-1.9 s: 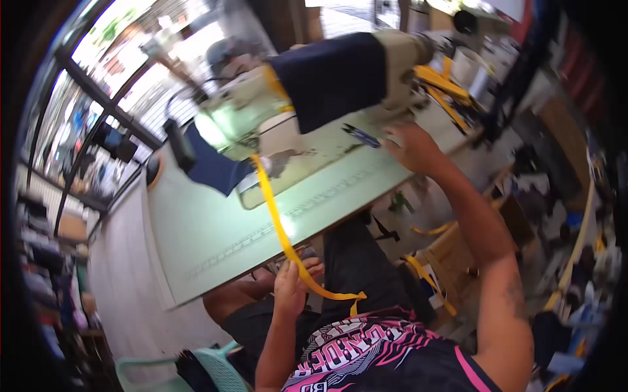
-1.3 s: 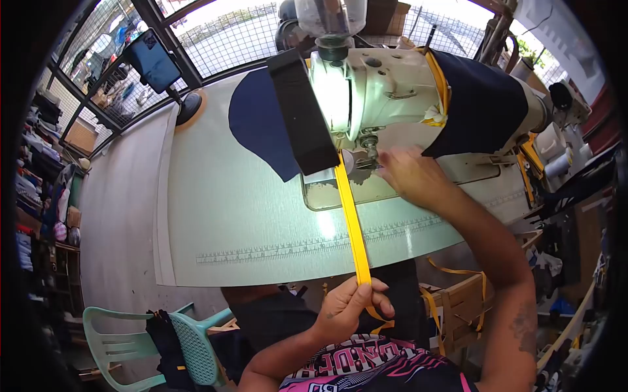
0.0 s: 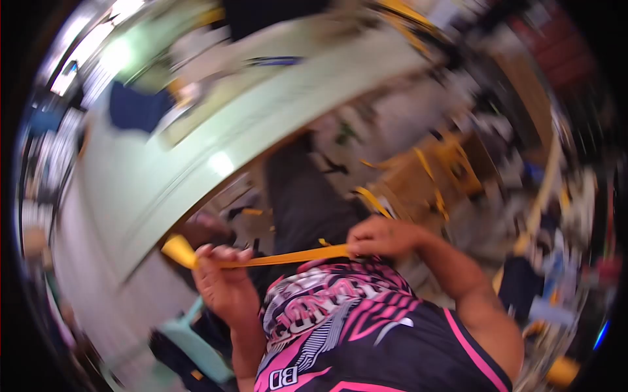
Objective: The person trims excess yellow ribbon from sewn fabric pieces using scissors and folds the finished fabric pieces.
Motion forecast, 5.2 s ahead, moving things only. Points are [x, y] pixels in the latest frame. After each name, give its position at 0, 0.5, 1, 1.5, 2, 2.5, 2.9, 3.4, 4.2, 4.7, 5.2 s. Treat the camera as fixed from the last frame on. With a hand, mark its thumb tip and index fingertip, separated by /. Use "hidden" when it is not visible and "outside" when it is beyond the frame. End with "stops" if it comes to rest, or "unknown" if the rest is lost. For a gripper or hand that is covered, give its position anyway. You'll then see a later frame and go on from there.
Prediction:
blue thread snips: [275, 61] [275, 61] [275, 61] [275, 61] [275, 61] [275, 61] [275, 61] [275, 61] [275, 61] [275, 61] [173, 117]
long yellow ribbon strip: [285, 258] [402, 198] [420, 188] [404, 164] stops
yellow ribbon strip: [374, 202] [374, 202] [374, 202] [384, 217] [405, 179] [434, 179] [424, 172] [424, 172] hidden hidden hidden
navy fabric piece with yellow trim: [137, 106] [137, 106] [137, 106] [137, 106] [137, 106] [137, 106] [137, 106] [122, 102] [132, 89] [108, 116] [103, 131]
left hand: [204, 264]/[208, 244] [389, 158]/[388, 163] [394, 138]/[392, 137] [313, 212]/[318, 206] [288, 217]/[291, 209] [289, 221]/[291, 216] [235, 240]/[236, 225] [157, 91]/[159, 81] [177, 94]/[172, 84] [119, 115]/[119, 124] [115, 134]/[114, 142]
right hand: [354, 248]/[355, 258] [443, 229]/[442, 237] [455, 212]/[451, 217] [408, 242]/[411, 241] [429, 181]/[426, 183] [458, 219]/[461, 212] [423, 151]/[422, 139] outside outside [297, 63]/[296, 48] [172, 128]/[170, 113]

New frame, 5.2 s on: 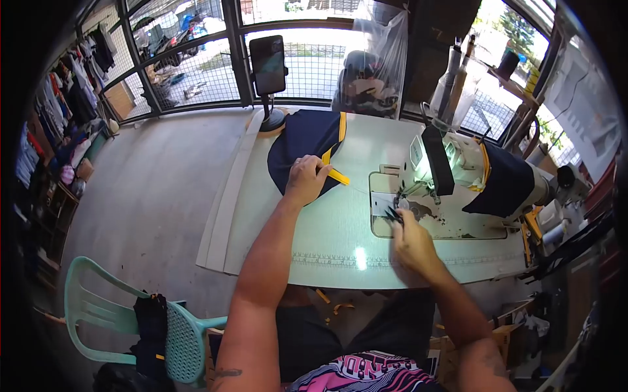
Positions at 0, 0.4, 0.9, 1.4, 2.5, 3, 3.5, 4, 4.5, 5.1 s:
blue thread snips: [394, 215] [357, 191] [457, 226] [464, 235] [464, 235] [464, 235] [464, 235] [464, 235] [464, 235] [459, 266]
navy fabric piece with yellow trim: [304, 145] [303, 145] [307, 204] [336, 279] [410, 369] [402, 329] [398, 328] [391, 330] [385, 329] [383, 330]
navy fabric piece with yellow trim: hidden hidden [341, 123] [367, 154] [295, 279] stops
left hand: [326, 168]/[319, 172] [326, 166]/[318, 171] [345, 269]/[339, 269] [386, 374]/[382, 370] [328, 366]/[323, 366] [343, 300]/[341, 297] [338, 310]/[329, 305] [340, 320]/[338, 309] stops
right hand: [398, 227]/[400, 213] [359, 202]/[367, 200] [456, 235]/[461, 227] [376, 327]/[374, 325] [489, 353]/[487, 352] [456, 306]/[453, 306] [453, 302]/[450, 301] [483, 267]/[481, 267] [472, 245]/[477, 234] [459, 301]/[459, 285]

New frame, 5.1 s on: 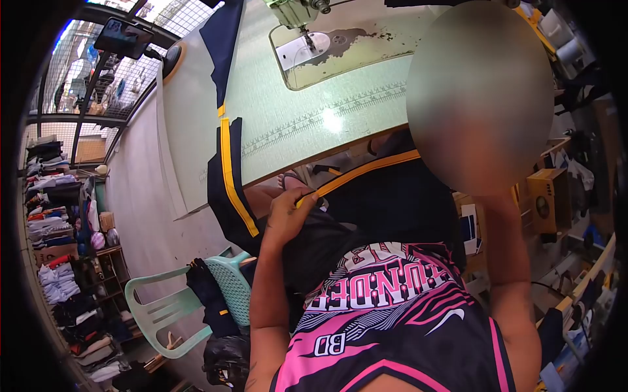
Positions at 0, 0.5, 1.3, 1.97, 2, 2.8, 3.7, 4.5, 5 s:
blue thread snips: [430, 86] [425, 141] [501, 62] stops
large metal scissors: hidden hidden hidden hidden hidden hidden [337, 231] [380, 214] [379, 212]
navy fabric piece with yellow trim: [388, 196] [378, 205] [404, 198] [405, 193] [407, 191] [393, 193] [385, 199] [406, 176] [406, 176]
navy fabric piece with yellow trim: [230, 191] [230, 191] [230, 191] [230, 191] [230, 191] [230, 191] [230, 191] [208, 232] [225, 260]
left hand: [312, 201]/[311, 196] [315, 200]/[313, 197] [320, 197]/[316, 197] [318, 197]/[314, 195] [318, 196]/[314, 195] [318, 195]/[315, 195] [309, 198]/[312, 200] [315, 243]/[313, 235] [349, 274]/[333, 267]
right hand: [447, 141]/[438, 114] [422, 158]/[422, 129] [444, 252]/[455, 236] [443, 267]/[448, 258] [443, 269]/[448, 260] [454, 282]/[450, 284] [344, 253]/[357, 274] [377, 250]/[378, 247] [361, 246]/[365, 238]

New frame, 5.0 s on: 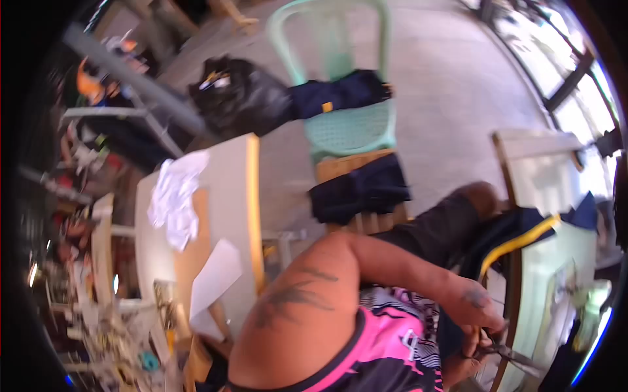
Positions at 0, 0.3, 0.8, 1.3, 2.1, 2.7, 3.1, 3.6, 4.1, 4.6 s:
large metal scissors: [508, 355] [496, 382] outside outside outside outside [460, 350] [468, 342] [469, 336] [469, 333]
navy fabric piece with yellow trim: [510, 238] [546, 257] [500, 382] [473, 368] outside [479, 344] [484, 336] [493, 332] [492, 332] [496, 344]
navy fabric piece with yellow trim: [583, 211] [583, 211] [556, 236] [530, 243] [532, 270] [530, 239] stops
left hand: [469, 334]/[480, 324] [471, 352]/[481, 339] [463, 303]/[470, 271] [484, 282]/[481, 276] [490, 293]/[492, 290] [492, 279]/[487, 279] [490, 276]/[485, 276] [491, 277]/[486, 278] [491, 276]/[485, 277] [484, 277]/[487, 278]
right hand: [481, 338]/[480, 337] [468, 362]/[475, 369] outside outside outside outside [443, 372]/[443, 379] [453, 363]/[451, 372] [453, 357]/[452, 367] [458, 352]/[441, 362]

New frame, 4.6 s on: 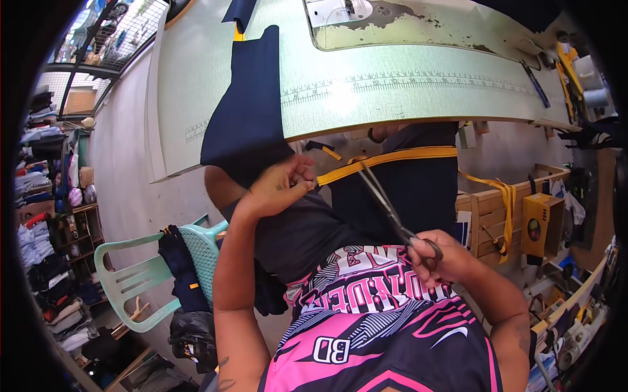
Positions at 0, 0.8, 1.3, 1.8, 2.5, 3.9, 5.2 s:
large metal scissors: [391, 213] [341, 232] [331, 226] [336, 228] [402, 185] [368, 223] [421, 218]
navy fabric piece with yellow trim: [407, 194] [395, 198] [397, 198] [422, 198] stops
navy fabric piece with yellow trim: [247, 116] [248, 118] [248, 119] [247, 122] [266, 150] [266, 130] [277, 254]
left hand: [311, 182]/[317, 168] [303, 190]/[302, 190] [305, 189]/[307, 192] [304, 189]/[308, 190] [352, 177]/[367, 164] [325, 183]/[332, 182] [311, 356]/[325, 346]
right hand: [413, 241]/[422, 264] [358, 250]/[370, 281] [337, 249]/[343, 276] [337, 265]/[346, 281] [348, 243]/[362, 232] [382, 272]/[395, 275] [417, 281]/[423, 279]

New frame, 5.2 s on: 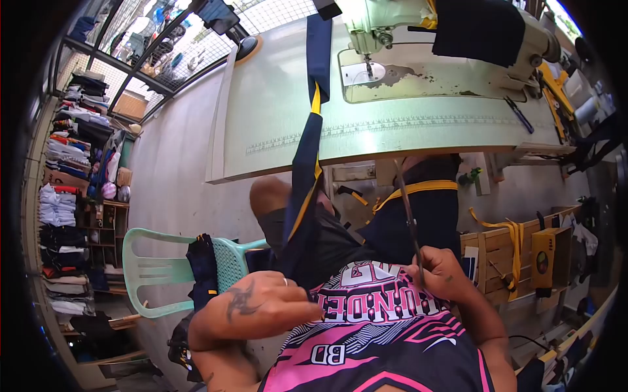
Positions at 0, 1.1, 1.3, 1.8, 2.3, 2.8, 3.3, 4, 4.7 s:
large metal scissors: [411, 220] [589, 271] [602, 244] [532, 171] [521, 185] [362, 228] [349, 225] [371, 219] [505, 236]
navy fabric piece with yellow trim: [304, 201] [422, 268] [433, 277] [418, 222] [405, 214] [404, 213] [403, 213] [417, 213] [417, 213]
navy fabric piece with yellow trim: [319, 54] [320, 157] [328, 166] [312, 132] [309, 129] [311, 131] [310, 129] [303, 139] [307, 206]
navy fabric piece with yellow trim: hidden [312, 41] [312, 41] [312, 41] [312, 41] [312, 41] [312, 41] [312, 41] [304, 64]
left hand: [309, 311]/[323, 302] [297, 285]/[292, 283] [304, 271]/[299, 269] [339, 194]/[338, 198] [332, 196]/[330, 198] [332, 195]/[331, 202] [329, 189]/[330, 199] [302, 229]/[306, 228] [394, 273]/[383, 259]
right hand: [408, 274]/[414, 274] [541, 289]/[555, 284] [560, 261]/[571, 258] [504, 191]/[510, 191] [498, 204]/[497, 206] [377, 251]/[385, 273] [349, 252]/[358, 272] [365, 268]/[373, 275] [426, 278]/[450, 271]

